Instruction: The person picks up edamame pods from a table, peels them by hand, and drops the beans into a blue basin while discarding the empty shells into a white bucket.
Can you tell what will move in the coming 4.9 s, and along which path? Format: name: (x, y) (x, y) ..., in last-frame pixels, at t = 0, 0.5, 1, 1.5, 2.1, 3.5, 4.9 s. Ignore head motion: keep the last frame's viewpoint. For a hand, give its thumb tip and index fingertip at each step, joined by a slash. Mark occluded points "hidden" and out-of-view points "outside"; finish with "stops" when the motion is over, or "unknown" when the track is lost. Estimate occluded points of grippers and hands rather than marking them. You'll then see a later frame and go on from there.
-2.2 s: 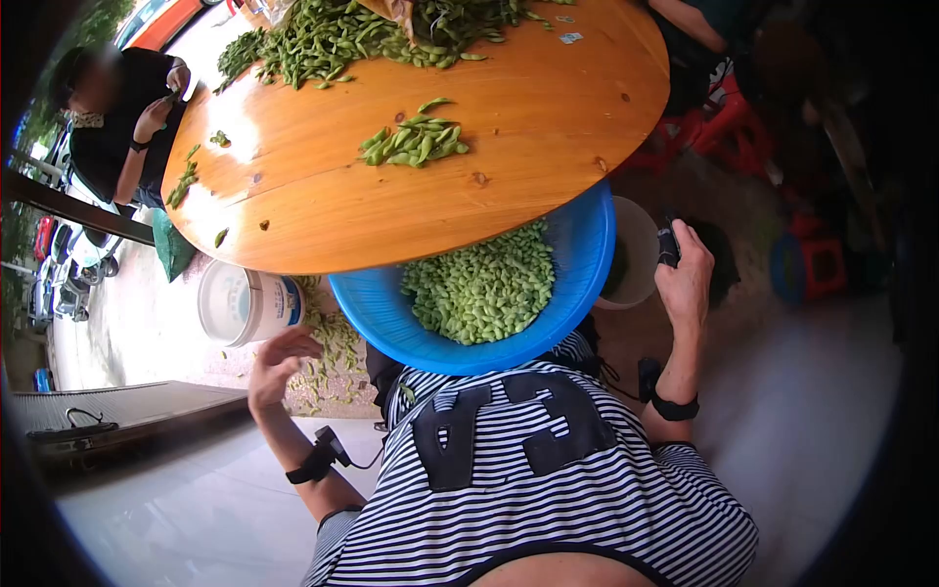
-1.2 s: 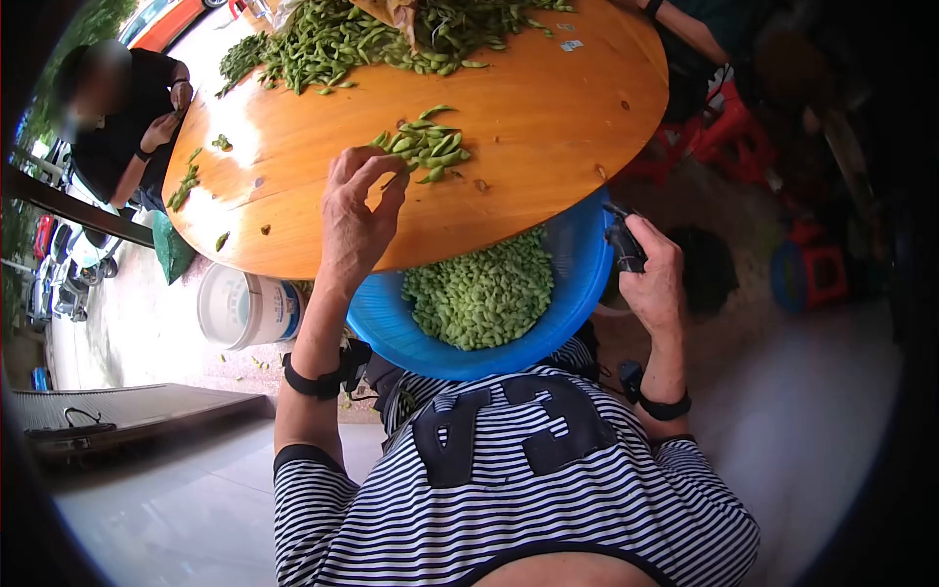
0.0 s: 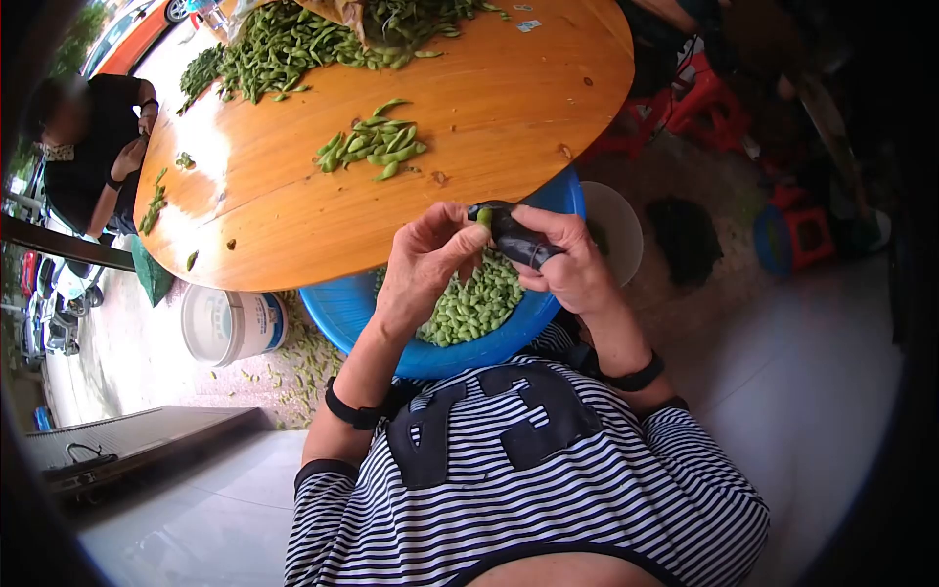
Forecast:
left hand: (481, 227)/(479, 230) (483, 244)/(490, 225) (481, 239)/(501, 215) (376, 170)/(378, 160) (489, 238)/(485, 242) (444, 285)/(437, 286) (483, 231)/(476, 233)
right hand: (524, 259)/(495, 241) (524, 269)/(506, 232) (516, 245)/(511, 216) (643, 234)/(647, 198) (534, 280)/(508, 245) (552, 265)/(538, 232) (539, 254)/(498, 237)

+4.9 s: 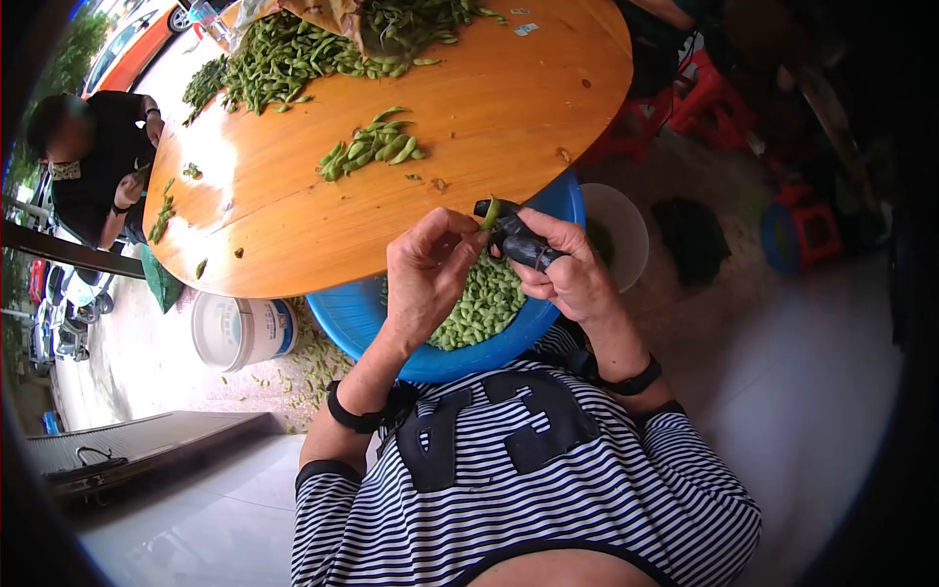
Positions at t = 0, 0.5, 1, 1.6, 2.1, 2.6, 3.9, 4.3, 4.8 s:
green edamame pod: (490, 214) (499, 230) (492, 243) (492, 253) (486, 252) (500, 235) (492, 252) (482, 249) (483, 249)
left hand: (481, 237)/(475, 238) (477, 246)/(476, 250) (482, 246)/(468, 235) (501, 263)/(491, 265) (483, 263)/(491, 253) (487, 247)/(498, 254) (481, 255)/(500, 276) (492, 257)/(502, 274) (478, 256)/(495, 268)
right hand: (537, 259)/(496, 243) (542, 269)/(503, 251) (532, 288)/(494, 262) (550, 292)/(512, 270) (530, 289)/(515, 257) (537, 278)/(516, 254) (538, 284)/(508, 268) (518, 279)/(505, 251) (519, 282)/(506, 252)

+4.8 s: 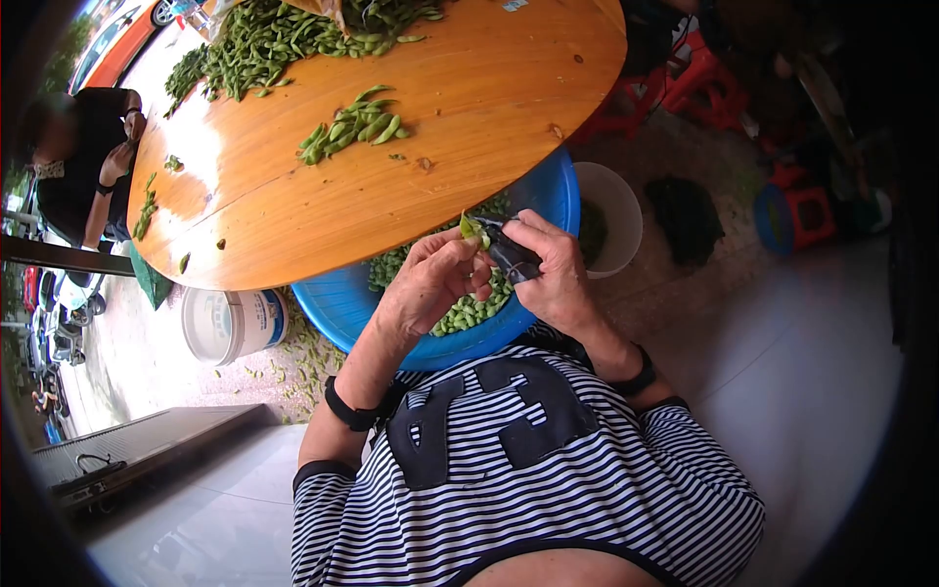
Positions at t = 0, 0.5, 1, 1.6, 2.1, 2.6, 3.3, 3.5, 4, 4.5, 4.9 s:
green edamame pod: (472, 230) (504, 209) hidden hidden hidden hidden hidden hidden hidden hidden hidden
green edamame pod: hidden hidden hidden (490, 213) (496, 236) (480, 232) (498, 249) (493, 254) (490, 244) (483, 252) (605, 192)
left hand: (468, 239)/(485, 251) (482, 269)/(498, 255) (379, 134)/(381, 129) (489, 224)/(483, 224) (491, 247)/(483, 244) (491, 246)/(480, 246) (495, 260)/(487, 251) (490, 256)/(482, 261) (484, 246)/(494, 242) (475, 254)/(485, 244) (484, 270)/(497, 260)
right hand: (511, 265)/(497, 233) (539, 240)/(526, 219) (648, 216)/(651, 187) (541, 258)/(509, 219) (555, 257)/(510, 235) (531, 263)/(504, 238) (527, 258)/(504, 231) (515, 263)/(496, 237) (515, 254)/(512, 229) (510, 256)/(502, 232) (640, 199)/(639, 174)

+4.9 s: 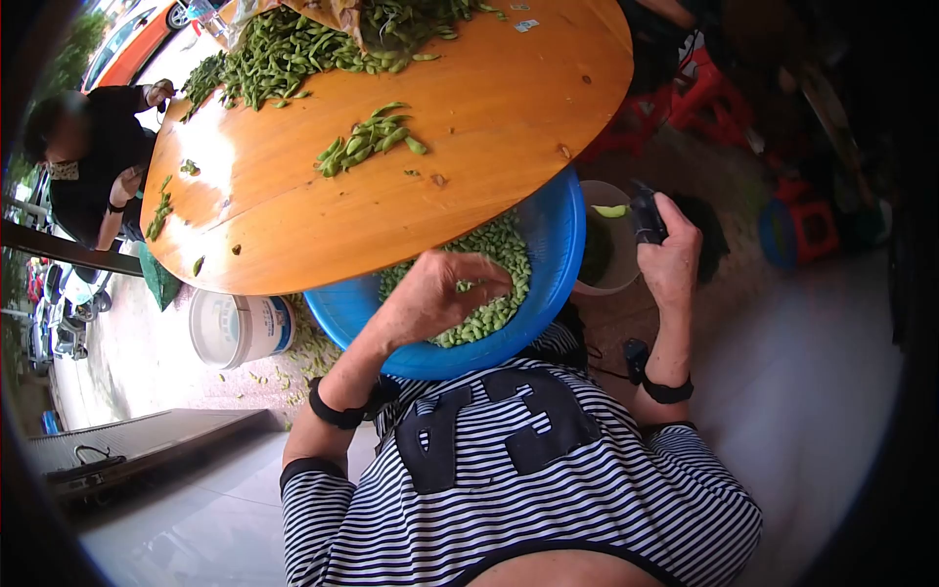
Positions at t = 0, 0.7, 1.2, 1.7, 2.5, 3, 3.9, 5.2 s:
green edamame pod: hidden (500, 208) (496, 230) (503, 253) (570, 213) hidden hidden hidden
green edamame pod: (415, 144) (415, 144) (415, 144) (415, 144) (415, 144) (450, 173) (511, 250) (502, 235)
left hand: (493, 283)/(505, 274) (501, 220)/(491, 211) (501, 238)/(482, 239) (494, 256)/(482, 250) (509, 270)/(510, 242) (446, 174)/(442, 163) (490, 237)/(498, 255) (503, 247)/(495, 228)
right hand: (642, 217)/(642, 193) (539, 251)/(521, 217) (537, 276)/(514, 236) (556, 263)/(528, 243) (589, 247)/(585, 216) (601, 227)/(595, 204) (551, 270)/(512, 245) (534, 274)/(507, 254)

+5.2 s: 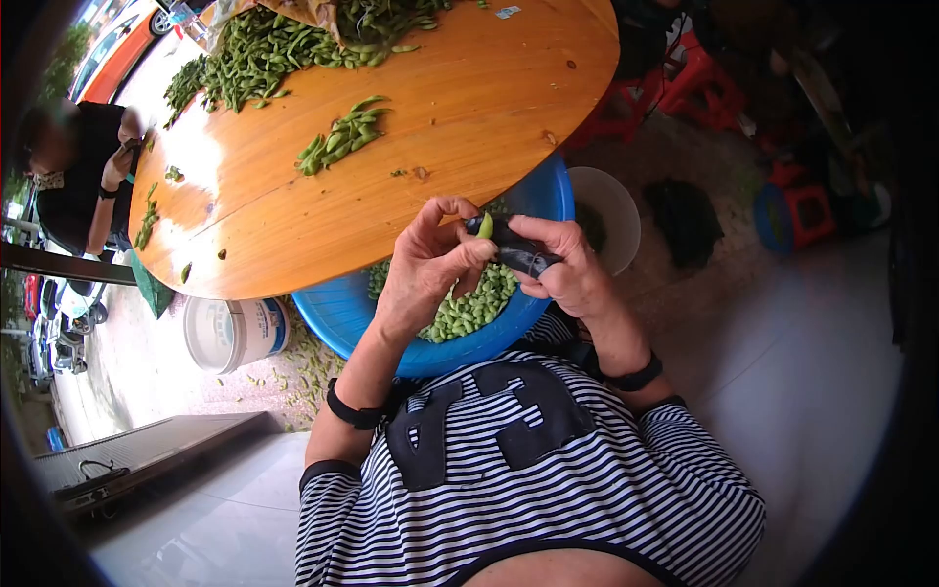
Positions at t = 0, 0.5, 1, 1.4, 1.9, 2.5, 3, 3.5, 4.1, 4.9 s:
green edamame pod: (486, 227) (458, 218) (475, 229) (469, 246) (599, 182) hidden hidden hidden hidden hidden
left hand: (487, 240)/(479, 221) (463, 227)/(475, 218) (466, 229)/(485, 226) (467, 233)/(486, 227) (477, 294)/(486, 282) (387, 128)/(389, 98) (507, 235)/(509, 166) (382, 249)/(348, 182) (300, 148)/(299, 135) (313, 227)/(291, 183)
right hand: (522, 267)/(493, 247) (519, 252)/(511, 224) (511, 246)/(506, 210) (504, 275)/(484, 232) (638, 195)/(641, 171) (648, 211)/(650, 179) (640, 218)/(636, 189) (633, 211)/(631, 187) (641, 217)/(637, 186) (641, 219)/(637, 188)

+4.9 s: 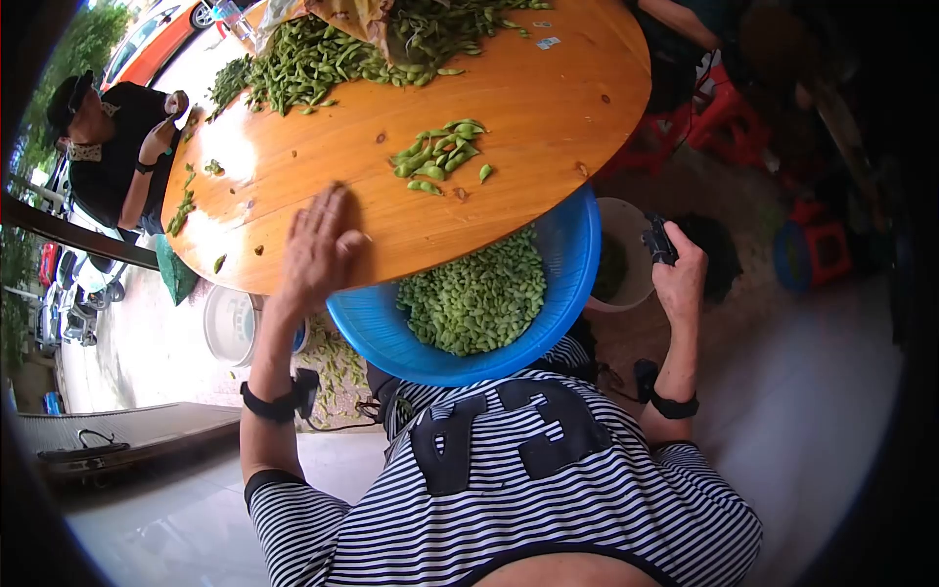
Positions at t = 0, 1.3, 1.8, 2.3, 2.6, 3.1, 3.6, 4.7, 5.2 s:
small pile of green edamame pods: (436, 154) (454, 190) (437, 200) stops
green edamame pod: (484, 173) (484, 173) (488, 209) (517, 253) (516, 251) (516, 248) (518, 257) hidden hidden
left hand: (354, 234)/(335, 190) (451, 205)/(457, 183) (483, 209)/(481, 201) (512, 256)/(516, 259) (508, 257)/(511, 256) (508, 250)/(510, 254) (512, 258)/(515, 268) (550, 277)/(566, 277) (459, 189)/(463, 182)
right hand: (661, 251)/(658, 221) (650, 255)/(646, 226) (636, 255)/(630, 226) (550, 296)/(533, 264) (543, 300)/(524, 264) (552, 299)/(524, 267) (548, 281)/(534, 253) (574, 262)/(581, 244) (656, 234)/(661, 208)

